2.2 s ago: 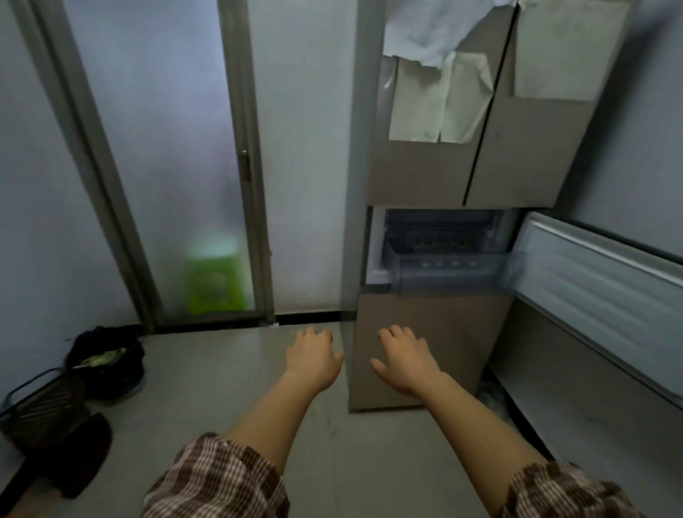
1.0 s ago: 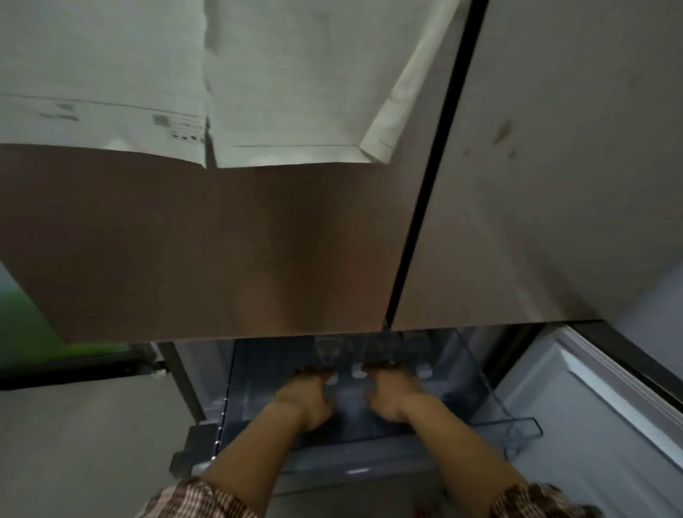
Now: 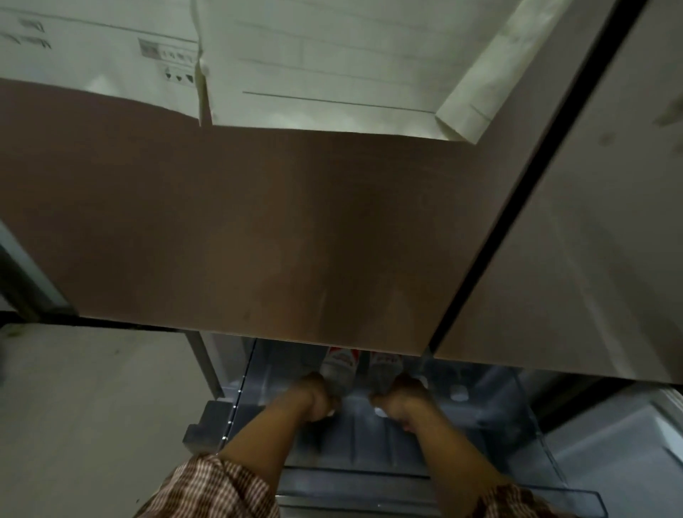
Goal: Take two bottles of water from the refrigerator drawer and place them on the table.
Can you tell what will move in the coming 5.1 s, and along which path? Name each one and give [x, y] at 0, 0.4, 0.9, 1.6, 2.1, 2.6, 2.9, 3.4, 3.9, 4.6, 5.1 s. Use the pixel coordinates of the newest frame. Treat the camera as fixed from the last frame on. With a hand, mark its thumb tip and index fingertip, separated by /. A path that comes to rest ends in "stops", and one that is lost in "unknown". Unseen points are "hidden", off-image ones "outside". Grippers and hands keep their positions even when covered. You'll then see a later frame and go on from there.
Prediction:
clear water bottle with white cap and red label: [338, 371] [328, 360] [297, 372] outside hidden hidden hidden hidden hidden hidden hidden
clear water bottle with white cap and red label: [384, 374] [382, 371] [378, 398] hidden hidden hidden hidden hidden hidden hidden hidden
left hand: [336, 398]/[329, 397] [345, 365]/[338, 382] [267, 398]/[251, 433] unknown
right hand: [369, 403]/[382, 396] [377, 378]/[377, 395] [393, 401]/[397, 431] unknown

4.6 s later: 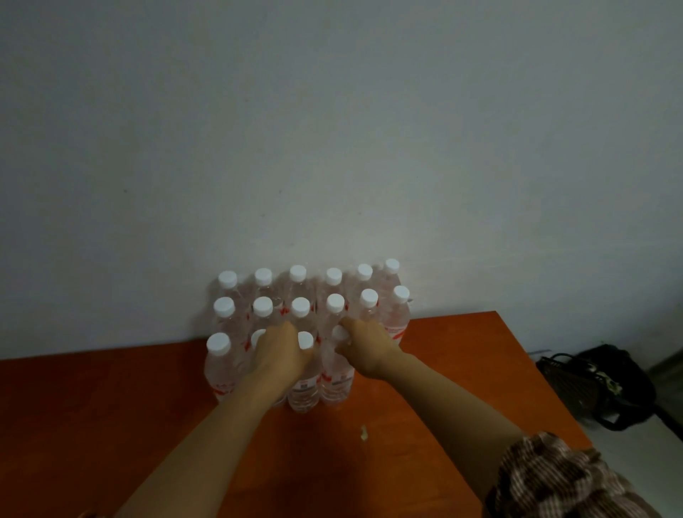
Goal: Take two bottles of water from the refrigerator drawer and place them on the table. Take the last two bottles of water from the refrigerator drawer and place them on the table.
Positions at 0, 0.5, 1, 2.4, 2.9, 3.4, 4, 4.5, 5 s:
left hand: [303, 341]/[297, 350] [362, 344]/[359, 318] outside unknown
right hand: [337, 343]/[338, 331] [409, 379]/[405, 349] outside unknown

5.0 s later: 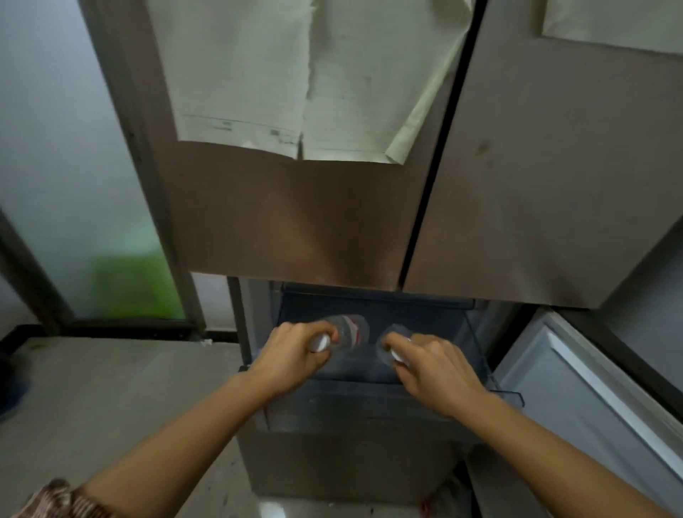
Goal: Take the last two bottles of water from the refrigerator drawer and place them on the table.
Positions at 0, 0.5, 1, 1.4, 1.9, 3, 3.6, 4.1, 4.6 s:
clear water bottle with white cap and red label: [344, 332] outside hidden hidden hidden hidden hidden hidden hidden
clear water bottle with white cap and red label: [394, 344] outside hidden hidden hidden hidden hidden hidden hidden
left hand: [331, 345]/[338, 333] outside unknown
right hand: [394, 364]/[387, 347] outside/[13, 478] unknown

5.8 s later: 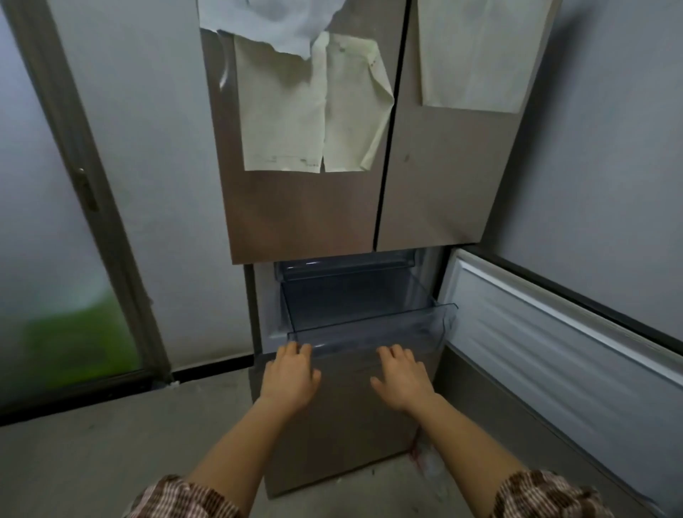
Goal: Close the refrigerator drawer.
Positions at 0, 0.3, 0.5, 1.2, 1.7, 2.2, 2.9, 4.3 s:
clear plastic refrigerator drawer: [363, 315] [363, 315] [361, 331] [353, 309] [349, 304] [348, 297] [355, 289] [355, 289]
brown refrigerator door with white lining: [566, 363] [566, 363] [566, 363] [566, 363] [566, 363] [566, 363] [566, 363] [373, 388]
left hand: [315, 364]/[310, 348] [337, 326]/[332, 308] [342, 332]/[332, 338] [318, 305]/[317, 304] [313, 323]/[309, 294] [313, 331]/[302, 301] [435, 302]/[436, 281] [493, 359]/[456, 336]
right hand: [370, 373]/[377, 347] [391, 325]/[397, 299] [396, 337]/[401, 321] [383, 311]/[386, 298] [376, 323]/[377, 292] [370, 311]/[368, 277] [485, 304]/[481, 291] [477, 335]/[455, 307]

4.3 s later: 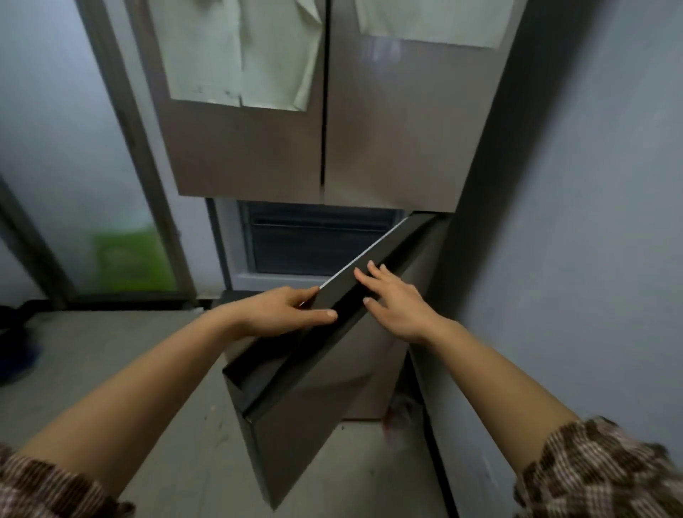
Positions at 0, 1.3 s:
brown refrigerator door with white lining: [336, 347] [340, 293]
left hand: [337, 314]/[332, 290] [231, 233]/[237, 188]
right hand: [364, 296]/[355, 264] [312, 245]/[289, 226]

